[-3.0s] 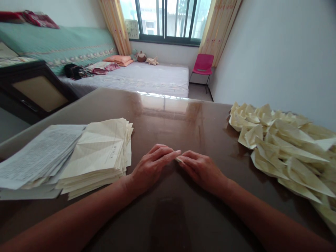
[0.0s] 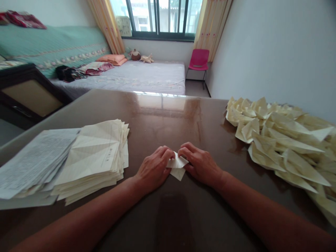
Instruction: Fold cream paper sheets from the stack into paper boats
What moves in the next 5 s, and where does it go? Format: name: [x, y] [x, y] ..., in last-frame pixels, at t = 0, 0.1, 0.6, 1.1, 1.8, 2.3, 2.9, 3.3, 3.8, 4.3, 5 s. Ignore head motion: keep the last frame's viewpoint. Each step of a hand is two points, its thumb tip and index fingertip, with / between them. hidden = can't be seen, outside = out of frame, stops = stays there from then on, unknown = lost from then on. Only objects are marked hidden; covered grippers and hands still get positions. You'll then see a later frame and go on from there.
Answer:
left hand: [168, 167]/[174, 159] [167, 168]/[172, 165] [168, 173]/[174, 169] [173, 178]/[181, 170] [171, 187]/[185, 174] [165, 172]/[172, 167] [166, 176]/[173, 173] [167, 173]/[175, 168] [170, 173]/[174, 171] [170, 161]/[175, 152] [171, 165]/[176, 159]
right hand: [186, 163]/[179, 158] [188, 164]/[179, 161] [190, 165]/[181, 164] [189, 164]/[178, 160] [185, 169]/[172, 157] [185, 168]/[172, 156] [184, 196]/[171, 162] [188, 173]/[178, 156] [187, 170]/[179, 169] [183, 158]/[182, 159] [182, 159]/[181, 160]

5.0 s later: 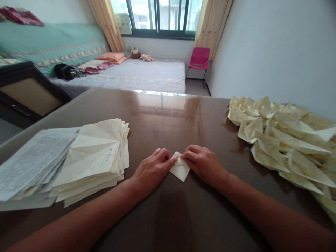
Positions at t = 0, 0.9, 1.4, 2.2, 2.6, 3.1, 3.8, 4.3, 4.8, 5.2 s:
cream paper boat: [180, 167] [178, 170] [182, 163] [178, 164] [179, 163] [178, 160] stops
left hand: [173, 166]/[177, 159] [169, 171]/[166, 174] [174, 174]/[174, 160] [170, 171]/[175, 170] [174, 172]/[178, 171] [172, 160]/[176, 152] [172, 172]/[180, 161] [165, 172]/[172, 165] [171, 170]/[170, 160] [172, 170]/[170, 162]
right hand: [184, 159]/[183, 160] [184, 165]/[187, 163] [185, 167]/[179, 165] [187, 162]/[186, 163] [188, 169]/[188, 169] [186, 159]/[186, 159] [188, 168]/[179, 158] [197, 180]/[192, 177] [182, 172]/[182, 154] [185, 162]/[185, 158]

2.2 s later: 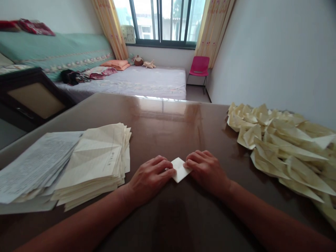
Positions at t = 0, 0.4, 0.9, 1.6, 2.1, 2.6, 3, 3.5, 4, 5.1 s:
cream paper boat: [179, 169] [179, 168] [179, 165] [179, 164] [180, 165] [180, 164] [179, 165] [177, 165] [173, 168] [177, 176]
left hand: [171, 176]/[176, 174] [175, 177]/[178, 176] [173, 165]/[176, 157] [173, 177]/[181, 166] [166, 177]/[173, 171] [172, 175]/[171, 165] [173, 175]/[171, 167] [172, 171]/[173, 162] [172, 168]/[169, 169] [180, 184]/[172, 181]
right hand: [187, 167]/[187, 168] [188, 174]/[188, 174] [187, 164]/[187, 164] [188, 174]/[180, 163] [197, 185]/[193, 183] [183, 177]/[183, 159] [185, 167]/[185, 163] [184, 166]/[182, 169] [186, 169]/[183, 167] [180, 187]/[174, 173]

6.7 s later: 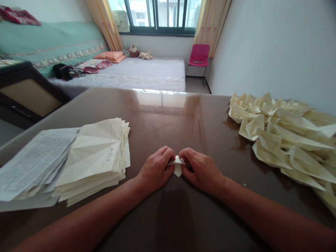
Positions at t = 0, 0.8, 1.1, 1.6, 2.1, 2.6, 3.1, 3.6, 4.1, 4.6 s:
left hand: [172, 165]/[174, 163] [172, 174]/[176, 169] [170, 178]/[181, 170] [174, 183]/[181, 174] [177, 185]/[179, 180] [180, 182]/[183, 180] [173, 165]/[175, 158] [174, 166]/[180, 163] [175, 163]/[180, 158] [174, 164]/[179, 164]
right hand: [184, 166]/[182, 162] [186, 171]/[183, 170] [187, 170]/[181, 169] [187, 167]/[174, 160] [185, 168]/[174, 159] [183, 170]/[180, 162] [183, 162]/[182, 162] [182, 167]/[181, 168] [185, 162]/[181, 163] [184, 164]/[183, 169]

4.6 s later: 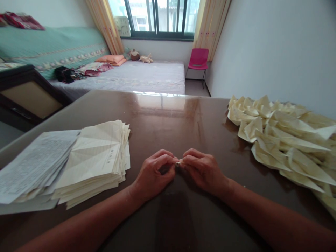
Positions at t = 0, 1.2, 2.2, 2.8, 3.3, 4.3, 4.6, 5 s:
cream paper boat: [178, 163] [179, 162] [179, 153] [179, 149] [182, 155] [179, 156] [179, 156] [179, 153]
left hand: [174, 166]/[179, 165] [176, 169]/[182, 165] [171, 159]/[171, 154] [167, 156]/[164, 159] [171, 160]/[169, 160] [177, 163]/[177, 160] [176, 161]/[176, 161] [171, 160]/[172, 142]
right hand: [183, 166]/[182, 170] [184, 167]/[181, 169] [192, 151]/[191, 152] [193, 148]/[191, 140] [184, 157]/[185, 152] [181, 160]/[182, 158] [183, 157]/[182, 157] [180, 160]/[183, 142]

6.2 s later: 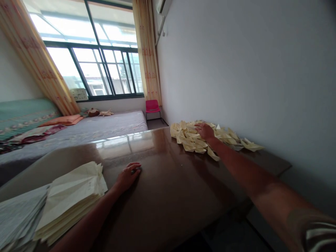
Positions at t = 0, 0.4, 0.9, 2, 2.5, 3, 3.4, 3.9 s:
cream paper sheet: [71, 193] [71, 193] [74, 193] [146, 166] [144, 162] stops
left hand: [140, 170]/[141, 168] [113, 178]/[116, 173] [78, 213]/[82, 198] [143, 186]/[146, 172] [137, 167]/[131, 156] [137, 170]/[140, 168] [137, 170]/[140, 168] [143, 174]/[148, 168]
right hand: [192, 129]/[191, 128] [172, 145]/[170, 142] [161, 166]/[158, 167] [154, 171]/[155, 172] [153, 160]/[153, 158] [153, 160]/[152, 161] [154, 160]/[153, 160] [152, 160]/[148, 158]

